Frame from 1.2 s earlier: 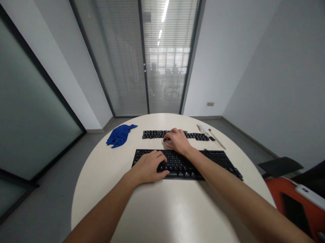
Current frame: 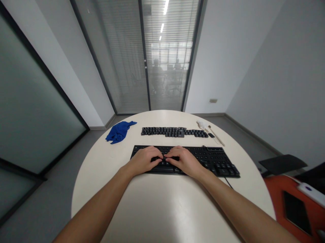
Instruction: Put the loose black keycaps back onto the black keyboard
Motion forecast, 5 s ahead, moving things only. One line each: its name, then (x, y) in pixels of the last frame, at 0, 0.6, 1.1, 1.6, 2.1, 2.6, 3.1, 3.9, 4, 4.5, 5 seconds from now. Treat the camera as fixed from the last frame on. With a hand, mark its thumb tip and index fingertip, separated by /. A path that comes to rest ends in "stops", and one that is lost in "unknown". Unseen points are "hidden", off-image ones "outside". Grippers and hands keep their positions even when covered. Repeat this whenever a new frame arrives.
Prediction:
right hand: (166, 160)/(163, 157) (167, 160)/(163, 157) (167, 159)/(163, 157) (167, 158)/(163, 156) (166, 158)/(163, 155) (165, 159)/(164, 160) (166, 159)/(164, 159) (169, 160)/(165, 161) (169, 161)/(165, 161) (169, 163)/(166, 164) (169, 162)/(166, 164)

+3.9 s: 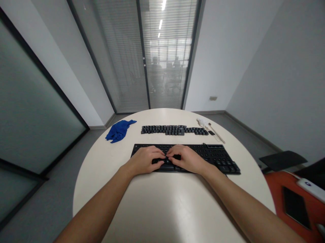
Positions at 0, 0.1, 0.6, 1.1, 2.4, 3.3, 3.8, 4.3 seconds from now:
small black keycap: (167, 133) (167, 133) (167, 133) (167, 133) (166, 133) (169, 144) (170, 155) (170, 153)
right hand: (169, 158)/(165, 159) (169, 159)/(165, 159) (169, 161)/(167, 163) (169, 160)/(167, 162) (167, 132)/(168, 133) (171, 145)/(168, 144) (171, 156)/(167, 153) (172, 154)/(168, 152)

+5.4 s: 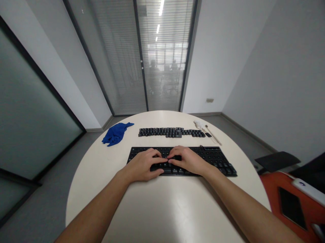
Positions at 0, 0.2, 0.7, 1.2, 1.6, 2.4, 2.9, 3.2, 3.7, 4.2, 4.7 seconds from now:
small black keycap: (168, 136) (168, 136) (168, 136) (168, 136) (167, 136) (166, 137) (173, 159) stops
right hand: (169, 161)/(167, 160) (170, 160)/(168, 161) (170, 161)/(169, 161) (173, 146)/(171, 146) (169, 138)/(168, 134) (167, 138)/(167, 137) (176, 161)/(173, 158) (174, 161)/(171, 159) (173, 161)/(169, 159) (175, 160)/(172, 159) (173, 161)/(172, 160)

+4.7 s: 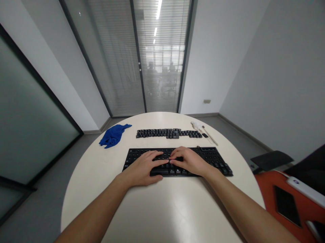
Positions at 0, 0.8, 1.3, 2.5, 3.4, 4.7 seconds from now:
small black keycap: (168, 137) (168, 137) (168, 137) (172, 150) (172, 159) (174, 158)
right hand: (171, 162)/(169, 161) (171, 160)/(169, 162) (173, 143)/(172, 142) (173, 151)/(172, 149) (175, 162)/(172, 159) (174, 157)/(174, 159)

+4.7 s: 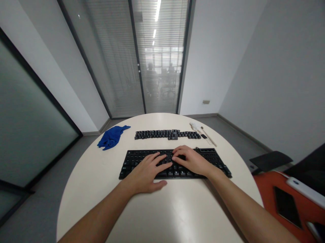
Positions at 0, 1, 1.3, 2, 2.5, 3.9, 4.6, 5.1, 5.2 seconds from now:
small black keycap: (170, 138) (170, 138) (170, 138) (170, 138) (168, 138) (169, 161) stops
left hand: (164, 183)/(172, 164) (165, 179)/(173, 165) (165, 178)/(172, 165) (165, 180)/(171, 164) (165, 179)/(170, 164) (160, 178)/(165, 164) (160, 177)/(166, 164) (160, 178)/(170, 164) (160, 178)/(170, 164)
right hand: (173, 159)/(173, 161) (171, 160)/(174, 162) (170, 160)/(173, 161) (172, 154)/(174, 155) (171, 140)/(169, 135) (171, 163)/(167, 161) (170, 163)/(167, 161) (171, 159)/(170, 160) (171, 158)/(170, 160)

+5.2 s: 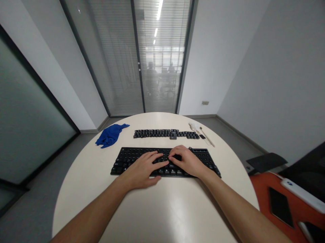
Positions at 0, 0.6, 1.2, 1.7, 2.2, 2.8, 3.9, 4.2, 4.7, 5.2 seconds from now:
large black Enter keycap: (174, 136) (174, 136) (174, 136) (174, 136) (172, 136) (173, 140) (174, 159) (173, 159) stops
right hand: (170, 158)/(169, 159) (170, 159)/(170, 159) (169, 160)/(171, 160) (169, 159)/(170, 155) (174, 140)/(174, 137) (173, 141)/(173, 140) (175, 158)/(172, 157) (175, 160)/(172, 158) (175, 160)/(173, 158) (174, 162)/(174, 160)

